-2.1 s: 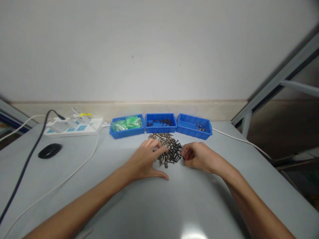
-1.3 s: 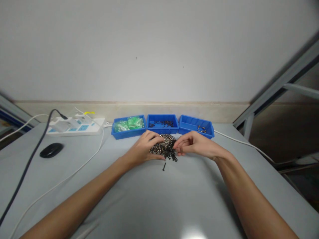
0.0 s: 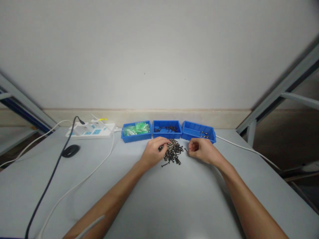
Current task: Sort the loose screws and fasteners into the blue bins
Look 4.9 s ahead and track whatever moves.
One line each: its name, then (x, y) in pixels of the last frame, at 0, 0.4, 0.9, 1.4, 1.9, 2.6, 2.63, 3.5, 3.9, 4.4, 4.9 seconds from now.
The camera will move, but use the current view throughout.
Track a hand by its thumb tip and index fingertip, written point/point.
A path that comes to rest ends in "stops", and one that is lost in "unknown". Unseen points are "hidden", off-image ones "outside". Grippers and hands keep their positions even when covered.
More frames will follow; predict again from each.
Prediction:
left hand: (166, 144)/(172, 145) (176, 152)/(183, 148) (174, 146)/(174, 145) (167, 145)/(171, 145) (166, 152)/(171, 152) (175, 156)/(176, 153) (175, 155)/(176, 153) (168, 148)/(170, 146) (170, 150)/(172, 147) (174, 155)/(174, 152) (166, 130)/(164, 126)
right hand: (191, 152)/(190, 151) (183, 155)/(187, 149) (180, 152)/(183, 147) (182, 155)/(181, 152) (181, 153)/(179, 150) (179, 151)/(180, 146) (179, 150)/(179, 145) (184, 152)/(181, 150) (183, 153)/(180, 150) (178, 153)/(180, 151) (183, 150)/(185, 147)

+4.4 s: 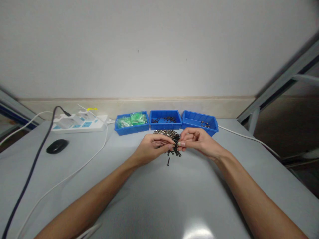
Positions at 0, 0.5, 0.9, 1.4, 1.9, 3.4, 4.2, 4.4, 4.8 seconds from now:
left hand: (174, 147)/(174, 144) (165, 120)/(162, 115) (165, 135)/(168, 134) (169, 143)/(171, 138) (171, 140)/(171, 137) (171, 146)/(174, 143) (164, 129)/(165, 124) (164, 139)/(167, 137) (165, 142)/(168, 141)
right hand: (180, 144)/(181, 142) (183, 142)/(185, 138) (185, 144)/(181, 143) (181, 144)/(181, 138) (179, 141)/(179, 137) (180, 144)/(180, 138) (177, 150)/(176, 146) (181, 148)/(177, 146) (180, 145)/(178, 144)

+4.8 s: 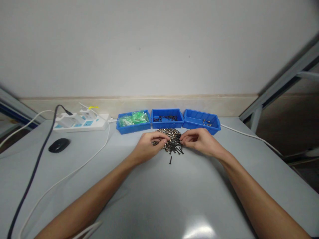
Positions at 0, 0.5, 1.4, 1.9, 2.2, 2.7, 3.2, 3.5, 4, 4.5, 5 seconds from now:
black screw: hidden hidden hidden hidden (179, 137) (176, 139) (176, 143) hidden hidden hidden hidden
left hand: (167, 140)/(171, 140) (174, 143)/(174, 139) (168, 125)/(167, 122) (168, 136)/(170, 133) (168, 140)/(171, 138) (174, 141)/(174, 136) (175, 144)/(176, 142) (169, 128)/(168, 125) (166, 134)/(168, 129) (168, 141)/(170, 140) (168, 142)/(171, 141)
right hand: (183, 143)/(180, 142) (181, 140)/(178, 136) (180, 141)/(179, 137) (183, 143)/(180, 142) (183, 142)/(178, 138) (179, 141)/(178, 137) (179, 148)/(175, 144) (183, 142)/(181, 138) (185, 145)/(181, 145) stops

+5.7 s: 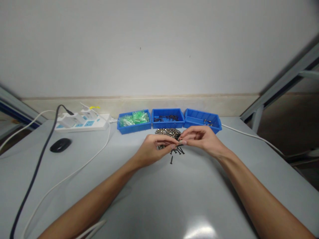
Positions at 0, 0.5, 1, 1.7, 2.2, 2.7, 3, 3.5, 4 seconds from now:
black screw: hidden hidden (182, 141) (179, 144) (174, 134) hidden hidden hidden hidden
left hand: (176, 147)/(179, 144) (165, 127)/(165, 119) (168, 140)/(172, 139) (175, 145)/(178, 145) (170, 134)/(173, 132) (166, 136)/(169, 132) (169, 141)/(174, 139) (176, 146)/(178, 141) (168, 123)/(165, 114)

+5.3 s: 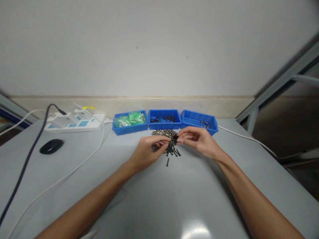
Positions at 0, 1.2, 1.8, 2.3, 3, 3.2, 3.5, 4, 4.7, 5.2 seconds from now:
long black screw: (167, 162) (167, 162) (167, 162) (168, 163) (165, 150) (165, 146) (169, 117) hidden hidden hidden
black screw: (176, 139) (178, 135) (171, 144) hidden hidden hidden hidden hidden hidden hidden
left hand: (168, 145)/(171, 142) (166, 142)/(169, 138) (169, 145)/(171, 145) (161, 120)/(160, 115) (165, 150)/(167, 147) (157, 145)/(159, 144) (154, 148)/(157, 147) (152, 150)/(154, 147) (154, 149)/(158, 149) (147, 148)/(152, 146)
right hand: (179, 141)/(178, 137) (182, 141)/(178, 133) (175, 146)/(170, 135) (174, 166)/(167, 165) (167, 151)/(172, 146) (166, 148)/(175, 144) (169, 116)/(175, 115) (170, 138)/(167, 137) (167, 143)/(163, 140) (163, 145)/(156, 147)

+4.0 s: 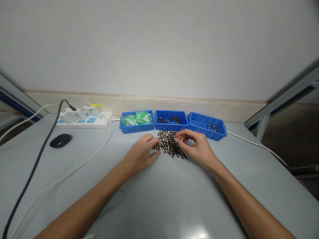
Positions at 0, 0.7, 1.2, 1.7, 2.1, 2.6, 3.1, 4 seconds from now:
left hand: (158, 151)/(160, 148) (160, 150)/(164, 150) (153, 148)/(158, 146) (156, 143)/(159, 144) (157, 144)/(159, 143) (152, 144)/(155, 144) (158, 144)/(162, 144) (161, 144)/(166, 143)
right hand: (177, 139)/(175, 138) (174, 144)/(170, 141) (169, 146)/(162, 148) (177, 142)/(177, 140) (169, 138)/(166, 137) (162, 140)/(157, 140) (180, 138)/(179, 134) (176, 144)/(170, 142)

